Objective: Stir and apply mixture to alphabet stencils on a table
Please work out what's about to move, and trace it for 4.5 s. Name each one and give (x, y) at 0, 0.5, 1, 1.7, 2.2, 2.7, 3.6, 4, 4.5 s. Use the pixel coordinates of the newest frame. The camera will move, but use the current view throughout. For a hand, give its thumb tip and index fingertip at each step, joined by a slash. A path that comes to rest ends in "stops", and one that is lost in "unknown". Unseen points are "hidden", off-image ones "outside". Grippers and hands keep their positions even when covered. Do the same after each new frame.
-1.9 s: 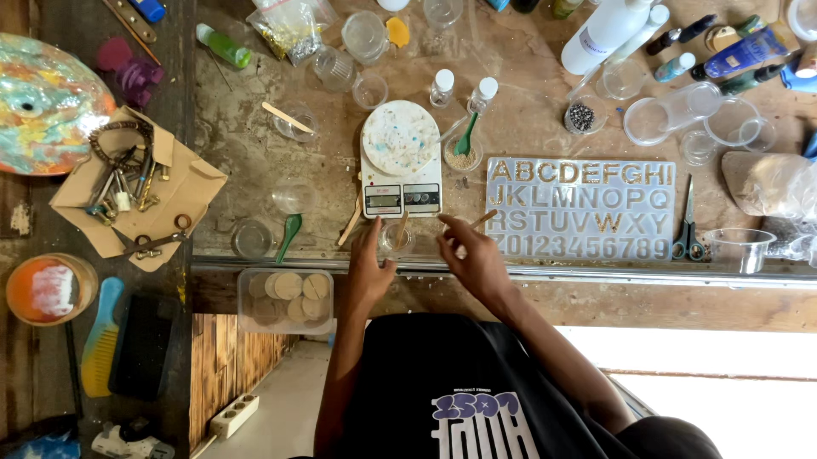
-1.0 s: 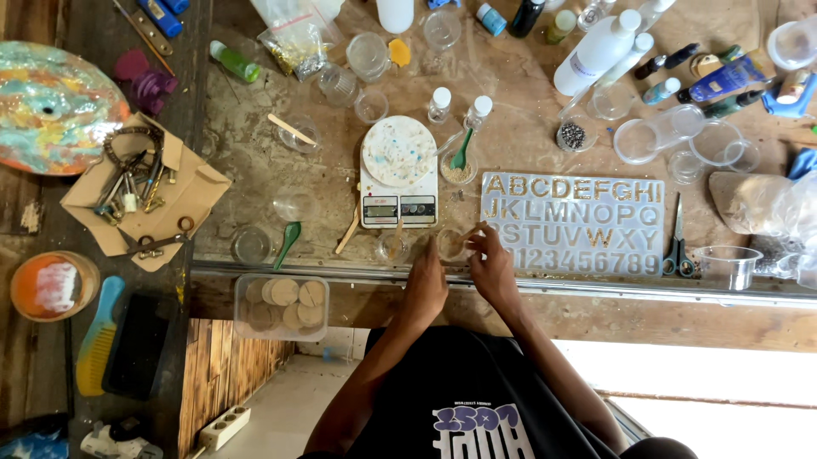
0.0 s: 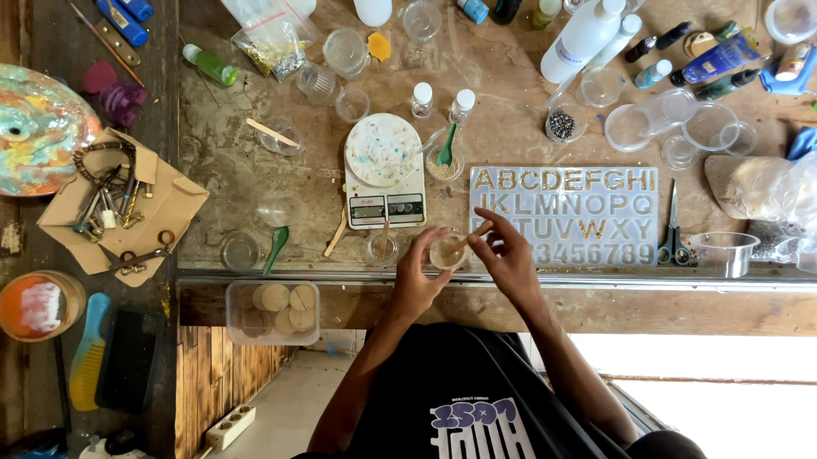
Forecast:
clear plastic cup of gold mixture: (447, 251) (453, 262) (461, 271) (462, 274) (468, 278) (484, 280) (515, 275) (483, 271) (496, 229)
wooden stirring stick: (472, 238) (468, 272) (492, 277) (484, 270) (491, 277) (520, 298) (548, 277) (514, 266) (515, 220)
left hand: (452, 270)/(439, 226) (453, 278)/(451, 240) (463, 278)/(461, 251) (465, 284)/(455, 252) (474, 286)/(459, 256) (488, 292)/(469, 260) (518, 286)/(502, 254) (485, 281)/(472, 258) (490, 244)/(489, 215)
right hand: (467, 237)/(476, 210) (473, 273)/(464, 273) (499, 269)/(489, 276) (496, 271)/(490, 271) (506, 277)/(498, 279) (546, 302)/(535, 306) (553, 287)/(551, 277) (524, 281)/(518, 273) (525, 238)/(524, 234)

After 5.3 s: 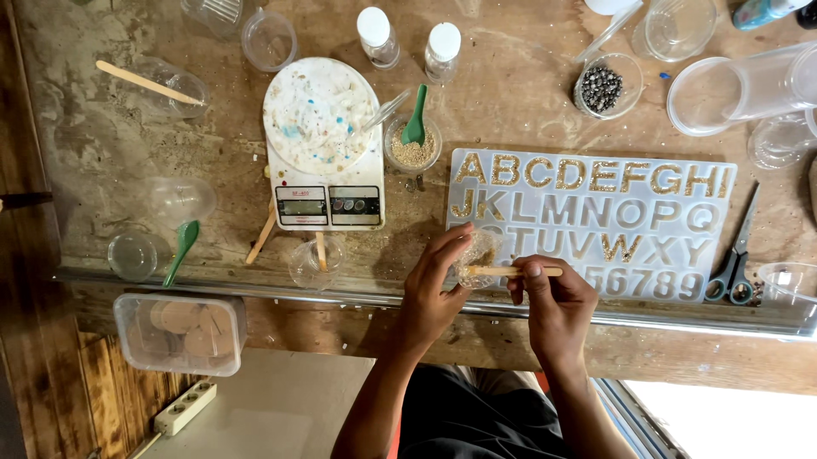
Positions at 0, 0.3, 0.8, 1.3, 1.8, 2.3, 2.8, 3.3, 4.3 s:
clear plastic cup of gold mixture: (476, 259) (480, 258) (469, 252) (442, 231) stops
wooden stirring stick: (513, 270) (518, 270) (524, 260) (540, 233) (515, 224) (514, 224) stops
left hand: (469, 269)/(474, 237) (471, 269)/(481, 238) (468, 262)/(466, 230) (449, 239)/(426, 216) (448, 245)/(426, 220) stops
right hand: (531, 261)/(515, 264) (542, 260)/(523, 263) (555, 253)/(533, 256) (565, 238)/(551, 236) (538, 236)/(531, 234) (536, 235)/(529, 233) (536, 238)/(532, 236) (534, 236)/(529, 234) (528, 237)/(523, 235)

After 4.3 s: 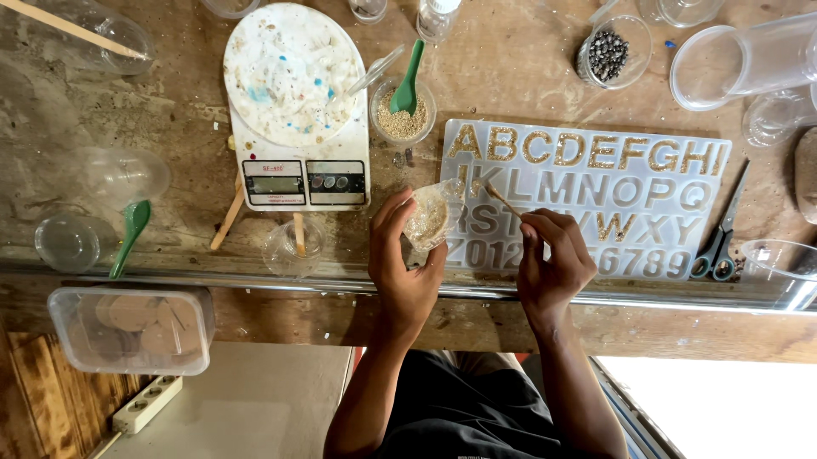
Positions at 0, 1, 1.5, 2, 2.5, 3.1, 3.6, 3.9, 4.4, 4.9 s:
wooden stirring stick: (507, 204) (503, 205) (503, 206) (507, 210) (525, 211) (506, 203) (502, 202) (500, 201) (487, 194) (485, 193)
right hand: (528, 220)/(522, 217) (525, 223)/(519, 221) (524, 224)/(519, 221) (529, 231)/(524, 228) (550, 219)/(542, 216) (527, 207)/(519, 208) (520, 209)/(513, 208) (519, 211)/(513, 211) (499, 202)/(497, 198) (499, 204)/(497, 202)

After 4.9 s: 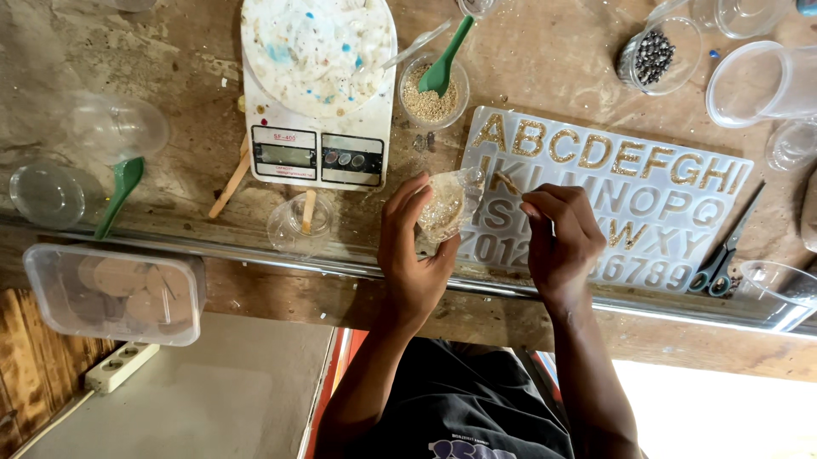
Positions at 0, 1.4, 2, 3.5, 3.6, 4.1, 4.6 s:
clear plastic cup of gold mixture: (446, 205) (465, 222) (477, 218) (496, 203) stops
wooden stirring stick: (512, 186) (515, 234) (517, 229) (554, 192) stops
left hand: (453, 220)/(430, 190) (470, 230)/(457, 201) (470, 227)/(479, 200) (476, 222)/(504, 183) (475, 223)/(503, 182) (474, 225)/(501, 184) (470, 222)/(491, 182)
right hand: (527, 200)/(523, 197) (536, 230)/(523, 234) (547, 209)/(524, 220) (574, 188)/(562, 189) (574, 189)/(563, 189) (582, 194)/(569, 195) (579, 195)/(566, 196)

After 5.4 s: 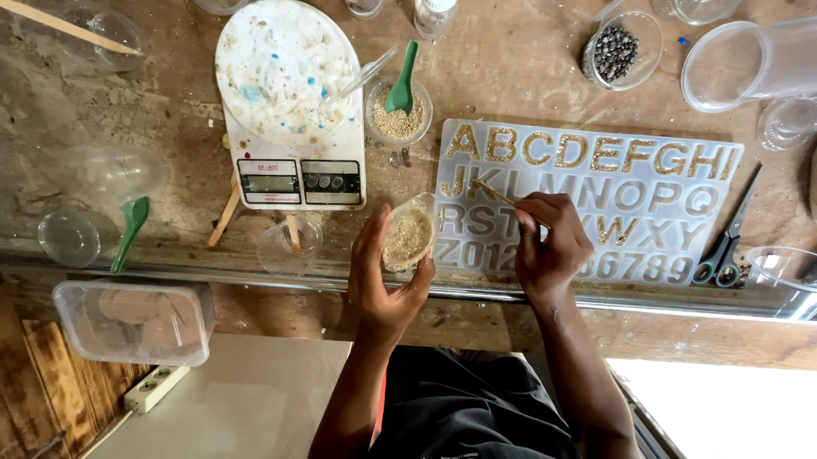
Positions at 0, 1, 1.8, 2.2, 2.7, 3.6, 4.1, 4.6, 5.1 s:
right hand: (520, 209)/(515, 206) (507, 209)/(504, 205) (504, 213)/(500, 207) (526, 215)/(522, 206) (506, 208)/(515, 202) (502, 210)/(514, 202) (499, 210)/(511, 204) (492, 207)/(503, 203) (498, 202)/(508, 197)

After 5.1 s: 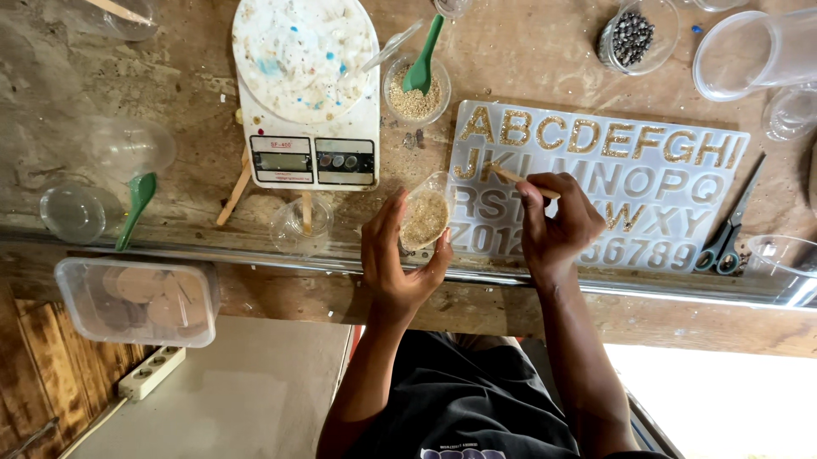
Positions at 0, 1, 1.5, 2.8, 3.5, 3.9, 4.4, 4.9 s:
clear plastic cup of gold mixture: (425, 213) (424, 212) (426, 215) (435, 215) (435, 215) (436, 216) (439, 219) (451, 228)
wooden stirring stick: (521, 181) (519, 191) (547, 187) (505, 179) (506, 184) (509, 185) (531, 187) (501, 236)
left hand: (444, 233)/(401, 201) (445, 233)/(400, 200) (443, 232)/(402, 202) (437, 223)/(417, 202) (438, 223)/(415, 204) (439, 224)/(416, 204) (442, 225)/(418, 206) (452, 233)/(439, 215)
right hand: (519, 182)/(527, 178) (515, 192)/(526, 190) (562, 193)/(556, 184) (527, 192)/(515, 184) (526, 201)/(514, 196) (533, 201)/(520, 193) (567, 206)/(551, 197) (534, 252)/(515, 243)

